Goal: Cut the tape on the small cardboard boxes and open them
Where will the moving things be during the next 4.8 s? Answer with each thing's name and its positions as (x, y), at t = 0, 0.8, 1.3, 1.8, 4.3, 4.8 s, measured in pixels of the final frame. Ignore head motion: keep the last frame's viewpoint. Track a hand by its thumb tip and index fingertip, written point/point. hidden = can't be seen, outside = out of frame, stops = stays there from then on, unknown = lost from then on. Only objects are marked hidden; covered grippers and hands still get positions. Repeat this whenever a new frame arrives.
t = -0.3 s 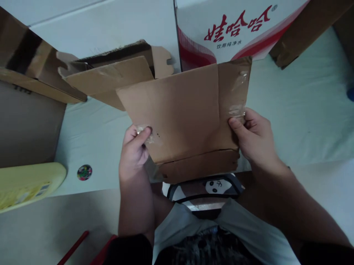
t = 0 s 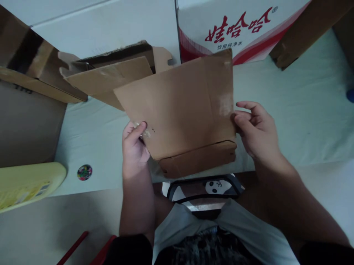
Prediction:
flattened brown cardboard box: (183, 112) (180, 78) hidden outside outside outside
left hand: (147, 122)/(145, 119) (126, 114)/(133, 114) (125, 116)/(138, 112) (151, 116)/(151, 126) (181, 140)/(172, 146) (181, 139)/(173, 145)
right hand: (230, 117)/(234, 107) (236, 125)/(230, 125) outside/(319, 78) outside outside unknown

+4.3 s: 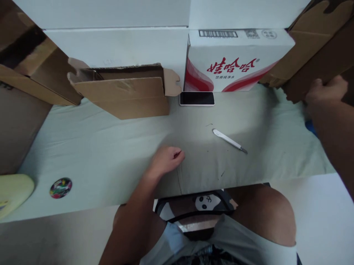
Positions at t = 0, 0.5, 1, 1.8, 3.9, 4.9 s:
flattened brown cardboard box: (324, 65) (314, 77) (303, 90) stops
small taped brown cardboard box: (127, 92) (127, 92) (127, 92) (127, 92) (206, 150) (221, 141)
white utility knife: (229, 141) (229, 141) (229, 141) (227, 140) hidden (296, 149)
left hand: (181, 153)/(172, 159) (181, 152)/(173, 158) (181, 154)/(172, 161) (153, 119)/(141, 115) (165, 151)/(161, 136) (167, 149)/(182, 150)

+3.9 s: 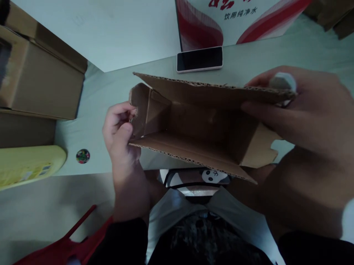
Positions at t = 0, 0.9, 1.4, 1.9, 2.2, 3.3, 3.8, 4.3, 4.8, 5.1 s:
small taped brown cardboard box: (202, 125) (207, 111) (202, 102) (198, 108) (199, 109) (180, 97) (191, 125) (186, 131) (185, 128) (187, 131)
white utility knife: hidden (323, 120) (286, 110) (282, 97) (259, 108) (263, 129) (235, 110) (216, 118) (219, 114) (223, 121)
left hand: (129, 125)/(131, 109) (135, 123)/(164, 125) (148, 130)/(160, 116) (167, 124)/(133, 99) (169, 126)/(160, 105) (137, 108)/(157, 111) (178, 141)/(173, 136) (150, 135)/(131, 97) (156, 122)/(148, 97) (160, 124)/(151, 98)

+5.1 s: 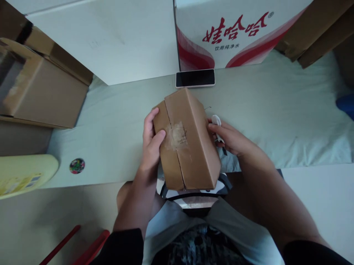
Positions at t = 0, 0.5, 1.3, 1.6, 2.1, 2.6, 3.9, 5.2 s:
small taped brown cardboard box: (186, 140) (182, 143) (196, 148) (196, 149) (196, 150) (196, 150) (196, 151) (193, 150)
white utility knife: (218, 131) (209, 135) (262, 111) (258, 111) (250, 113) (251, 112) (244, 113) (253, 158)
left hand: (163, 133)/(155, 110) (165, 134)/(157, 112) (177, 145)/(171, 116) (176, 145)/(170, 116) (176, 147)/(171, 118) stops
right hand: (205, 126)/(205, 127) (196, 128)/(199, 136) (306, 74)/(252, 103) (292, 71)/(240, 106) (271, 80)/(226, 109) (231, 101)/(227, 112) (223, 103)/(220, 114) (201, 140)/(197, 142)

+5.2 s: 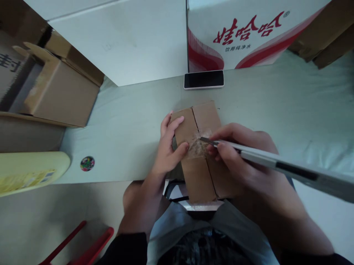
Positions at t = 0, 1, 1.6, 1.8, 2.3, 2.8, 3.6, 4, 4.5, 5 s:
white utility knife: (271, 162) (267, 159) (270, 160) (271, 161) (258, 160) (268, 161) (268, 162) (267, 164) (272, 167) (277, 167)
right hand: (214, 141)/(209, 143) (214, 138)/(210, 142) (216, 140)/(212, 146) (217, 140)/(212, 146) (212, 140)/(209, 144) (215, 142)/(213, 145) (215, 142)/(214, 145) (213, 143)/(213, 144) (214, 143)/(214, 144) (216, 144)/(217, 148)

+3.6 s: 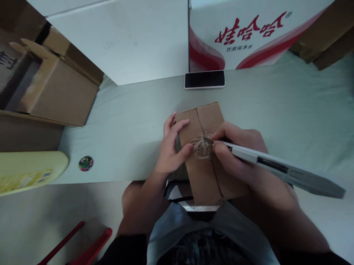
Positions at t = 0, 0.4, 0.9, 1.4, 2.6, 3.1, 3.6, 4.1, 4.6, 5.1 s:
white utility knife: (271, 163) (270, 165) (275, 168) (281, 169) (277, 163) (281, 163) (274, 174) (279, 172) (277, 174) (277, 175)

